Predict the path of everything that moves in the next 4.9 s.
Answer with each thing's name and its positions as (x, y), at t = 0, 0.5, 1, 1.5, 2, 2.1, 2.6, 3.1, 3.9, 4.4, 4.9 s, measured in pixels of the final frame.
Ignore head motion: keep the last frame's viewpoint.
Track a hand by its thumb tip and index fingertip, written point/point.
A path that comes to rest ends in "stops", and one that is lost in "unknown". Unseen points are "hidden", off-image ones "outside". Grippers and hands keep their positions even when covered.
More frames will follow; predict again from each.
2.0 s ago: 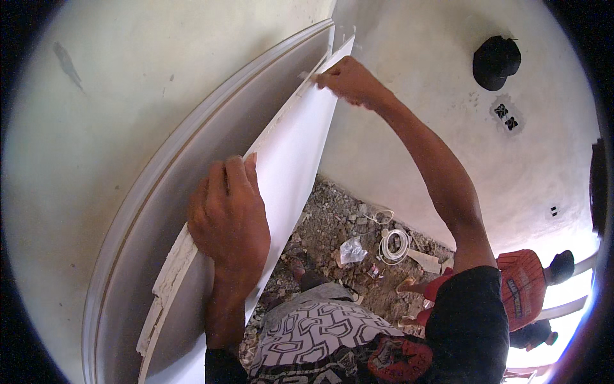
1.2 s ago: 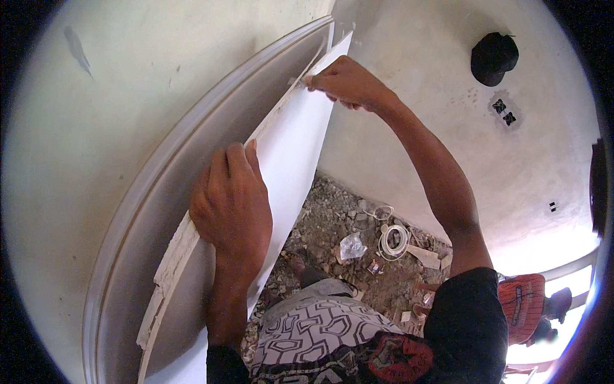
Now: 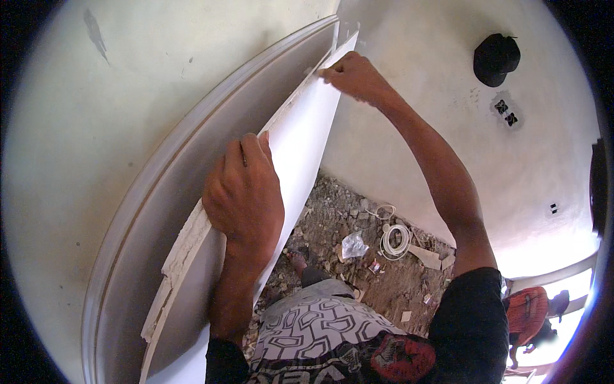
white drywall sheet: (287, 187) (284, 186) (282, 192) (281, 199) (284, 195) (285, 196) (284, 198) (265, 266) (268, 281) (273, 278) (266, 277)
red utility knife: (328, 79) (325, 88) (312, 95) (314, 92) (316, 94) (316, 94) (306, 106) (305, 111) (340, 144) (341, 142) (334, 158)
left hand: (265, 140)/(253, 158) (263, 141)/(251, 158) (259, 143)/(248, 159) (257, 139)/(248, 155) (260, 141)/(252, 155) (260, 141)/(251, 156) (258, 143)/(249, 157) (264, 152)/(253, 154) (270, 173)/(267, 164) (274, 170)/(269, 165) (265, 169)/(259, 162)
right hand: (320, 78)/(334, 88) (314, 83)/(326, 95) (302, 89)/(313, 100) (310, 87)/(321, 98) (309, 87)/(319, 101) (307, 87)/(318, 99) (300, 99)/(311, 111) (301, 96)/(311, 110) (317, 109)/(327, 129) (314, 108)/(327, 130) (309, 115)/(321, 138)

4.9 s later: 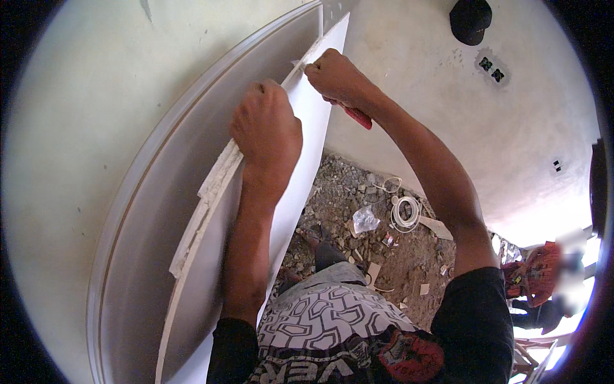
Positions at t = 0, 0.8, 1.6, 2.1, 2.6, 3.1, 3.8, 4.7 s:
white drywall sheet: (286, 209) (290, 206) (289, 183) (271, 195) (258, 217) (248, 229) (242, 234) (234, 255)
red utility knife: (336, 101) (347, 115) (306, 55) (328, 57) (330, 62) (327, 65) (317, 74) (310, 81)
left hand: (279, 107)/(273, 101) (283, 101)/(276, 99) (268, 111)/(242, 107) (196, 271)/(153, 282) (213, 259)/(181, 275) (210, 254)/(180, 267) (203, 247)/(172, 258) (210, 252)/(182, 264)
right hand: (310, 68)/(322, 85) (319, 80)/(332, 100) (295, 42)/(299, 57) (323, 45)/(319, 49) (320, 59)/(336, 69) (314, 57)/(329, 62) (307, 69)/(321, 80) (298, 76)/(317, 88)

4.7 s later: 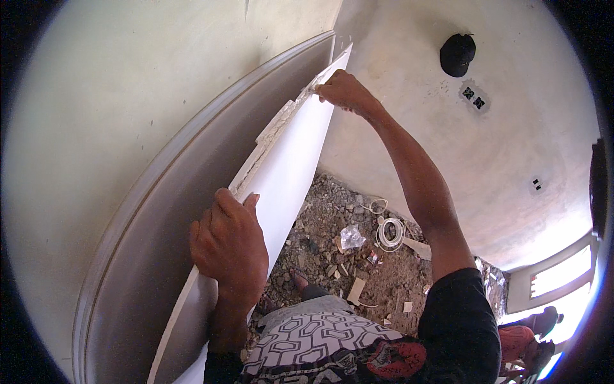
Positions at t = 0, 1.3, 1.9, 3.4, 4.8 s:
white drywall sheet: (272, 200) (262, 199) (270, 206) (255, 235) (245, 239)
red utility knife: (325, 94) (315, 101) (320, 102) (330, 97) (320, 100)
left hand: (248, 200)/(225, 204) (251, 196)/(234, 205) (240, 195)/(233, 203) (223, 232)/(212, 228) (219, 252)/(210, 251)
right hand: (317, 89)/(329, 100) (303, 100)/(319, 103) (310, 101)/(319, 105) (331, 108)/(324, 95) (319, 108)/(313, 100)

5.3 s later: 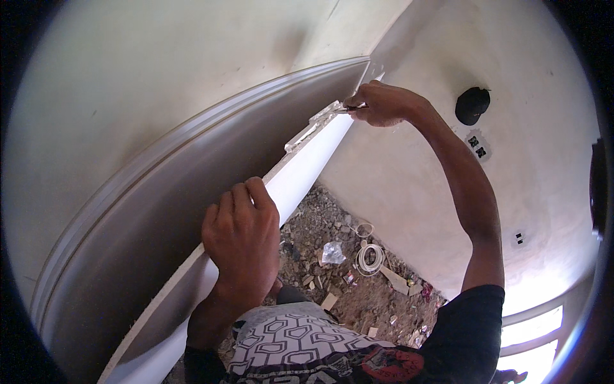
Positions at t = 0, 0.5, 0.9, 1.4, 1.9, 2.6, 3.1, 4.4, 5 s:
red utility knife: (356, 108) (357, 110) (357, 110) (366, 116) (361, 114) (351, 114) (350, 117) stops
right hand: (353, 113)/(349, 108) (354, 117)/(348, 110) (356, 117)/(351, 112) (365, 121)/(359, 115) (359, 121)/(352, 115) (350, 119)/(345, 113) (345, 124)/(341, 121) (349, 124)/(342, 122) (346, 127)/(338, 125)

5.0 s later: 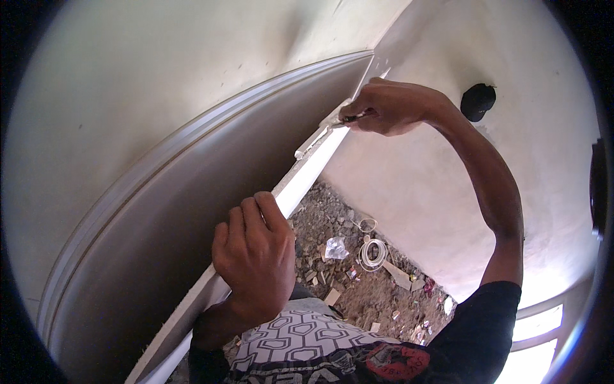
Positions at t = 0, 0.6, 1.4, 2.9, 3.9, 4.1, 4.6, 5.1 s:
white drywall sheet: (287, 198) (288, 194) (290, 195) (287, 187) (287, 184) (286, 181) (285, 185) (284, 189)
left hand: (265, 213)/(262, 209) (268, 211)/(264, 204) (268, 211)/(265, 204) (262, 199)/(256, 192) (266, 210)/(263, 203) (267, 204)/(261, 199) (263, 203)/(258, 199) (266, 208)/(261, 205)
right hand: (355, 127)/(346, 124) (353, 129)/(346, 127) (356, 134)/(344, 125) (363, 120)/(361, 115) (352, 118)/(356, 111) (352, 122)/(351, 113) (345, 130)/(344, 122) (355, 135)/(361, 125)

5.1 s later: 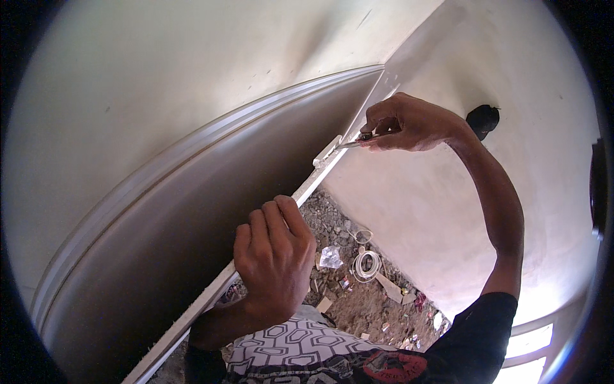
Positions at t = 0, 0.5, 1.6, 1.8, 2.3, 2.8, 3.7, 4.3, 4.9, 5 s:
white drywall sheet: (299, 197) (304, 199) (312, 201) (314, 196) (315, 197) (317, 205) (313, 208) (313, 218) (285, 256) (285, 263)
red utility knife: (366, 139) (367, 143) (368, 143) (373, 142) (366, 148) (374, 155) (357, 163) (417, 136) (366, 207) (365, 206)
left hand: (280, 214)/(276, 210) (285, 213)/(284, 215) (282, 211)/(288, 214) (289, 210)/(293, 216) (292, 211)/(298, 220) (287, 217)/(294, 222) (292, 224)/(296, 229) (284, 223)/(289, 225) (269, 260)/(259, 232) (261, 257)/(255, 232)
right hand: (369, 149)/(375, 141) (370, 153)/(371, 145) (368, 153)/(370, 143) (372, 153)/(373, 142) (368, 157)/(368, 148) (376, 164)/(377, 155) (362, 172)/(362, 160) (422, 143)/(419, 133) (364, 223)/(371, 203) (357, 227)/(366, 204)

